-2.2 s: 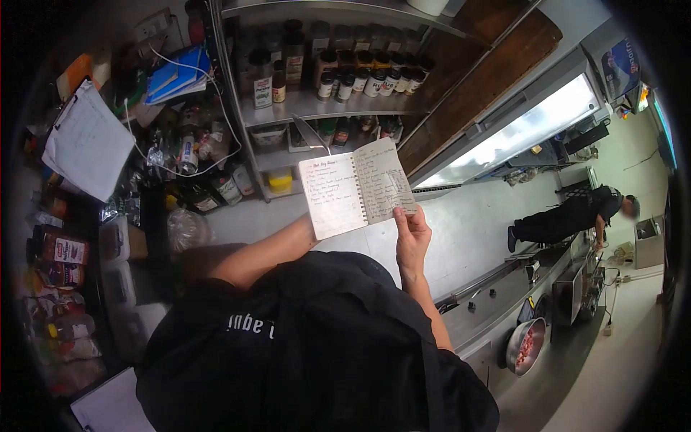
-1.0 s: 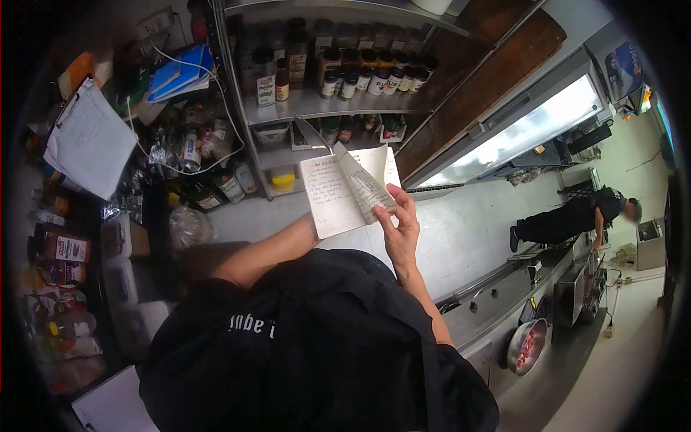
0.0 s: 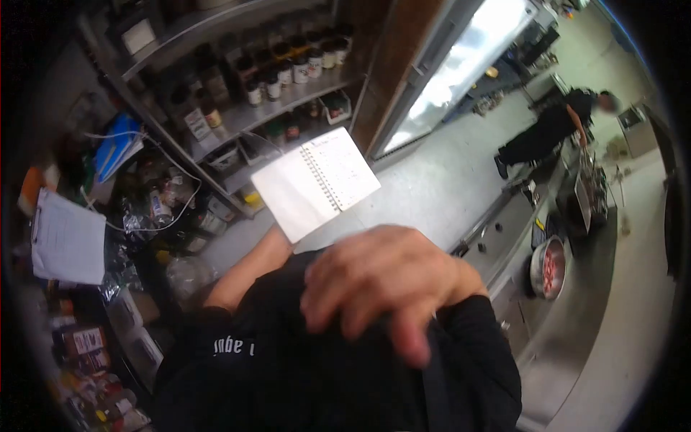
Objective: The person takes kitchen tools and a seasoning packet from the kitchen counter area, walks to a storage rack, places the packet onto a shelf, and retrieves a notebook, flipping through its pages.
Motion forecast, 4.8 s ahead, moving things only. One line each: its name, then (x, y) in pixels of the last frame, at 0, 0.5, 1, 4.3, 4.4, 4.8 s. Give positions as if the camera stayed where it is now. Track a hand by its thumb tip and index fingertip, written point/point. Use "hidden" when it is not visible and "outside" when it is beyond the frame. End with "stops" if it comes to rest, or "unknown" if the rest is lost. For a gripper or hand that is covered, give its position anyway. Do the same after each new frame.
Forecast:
right hand: (395, 345)/(349, 321) (503, 429)/(456, 423) (354, 201)/(356, 190) (334, 206)/(359, 165) (331, 211)/(343, 173) (342, 202)/(362, 177)

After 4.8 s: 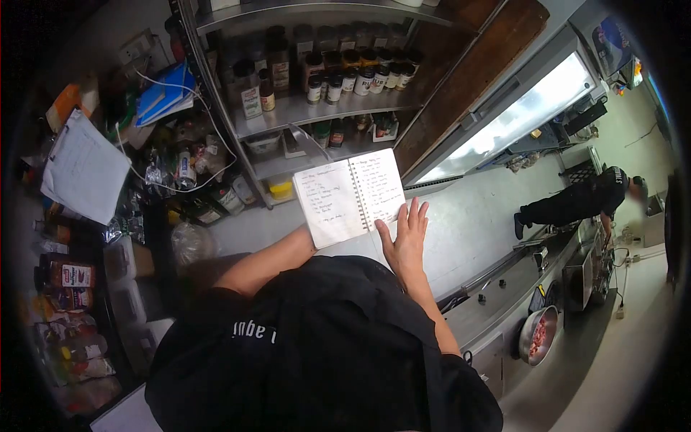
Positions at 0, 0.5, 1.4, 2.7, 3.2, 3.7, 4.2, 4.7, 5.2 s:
spiral notebook: (354, 197) (356, 199) (351, 203) (358, 231) (373, 245) (380, 248) (384, 250) (391, 253) (392, 252)
large kitchen knife: (309, 146) (313, 146) (304, 152) (317, 175) (337, 187) (348, 189) (353, 191) hidden hidden
left hand: (342, 180)/(372, 181) (341, 181)/(372, 182) (331, 186)/(363, 187) (346, 213)/(374, 215) (360, 226)/(387, 229) (366, 226)/(396, 230) (371, 226)/(400, 231) unknown
right hand: (380, 224)/(404, 206) (381, 225)/(397, 203) (335, 233)/(344, 197) (390, 247)/(398, 229) (396, 256)/(427, 235) (407, 258)/(416, 249) (411, 257)/(419, 248) (416, 264)/(426, 254) (418, 264)/(426, 254)

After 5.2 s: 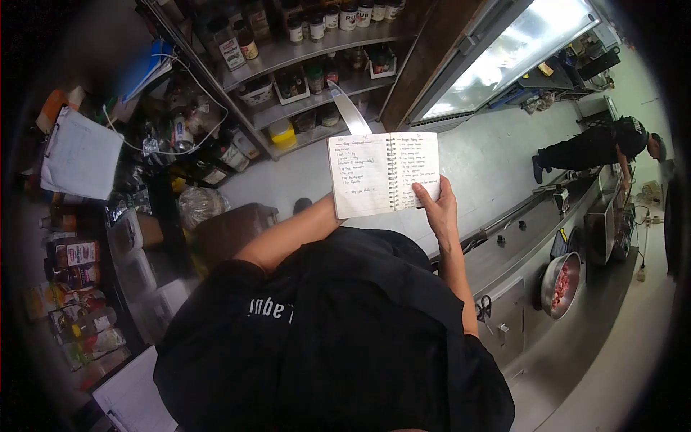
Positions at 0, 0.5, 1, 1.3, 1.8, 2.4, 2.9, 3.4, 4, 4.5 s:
spiral notebook: (388, 174) (387, 175) hidden hidden hidden hidden (386, 174) (388, 177) (385, 174) (317, 147)
large kitchen knife: hidden hidden hidden hidden hidden hidden (353, 111) hidden hidden (272, 83)
right hand: (417, 185)/(427, 176) (416, 187)/(426, 178) (479, 219)/(464, 222) (480, 403)/(389, 401) (462, 353)/(428, 362) (455, 385)/(421, 360) (468, 215)/(462, 231) (442, 167)/(432, 170) (435, 170)/(415, 171) (367, 169)/(365, 138)

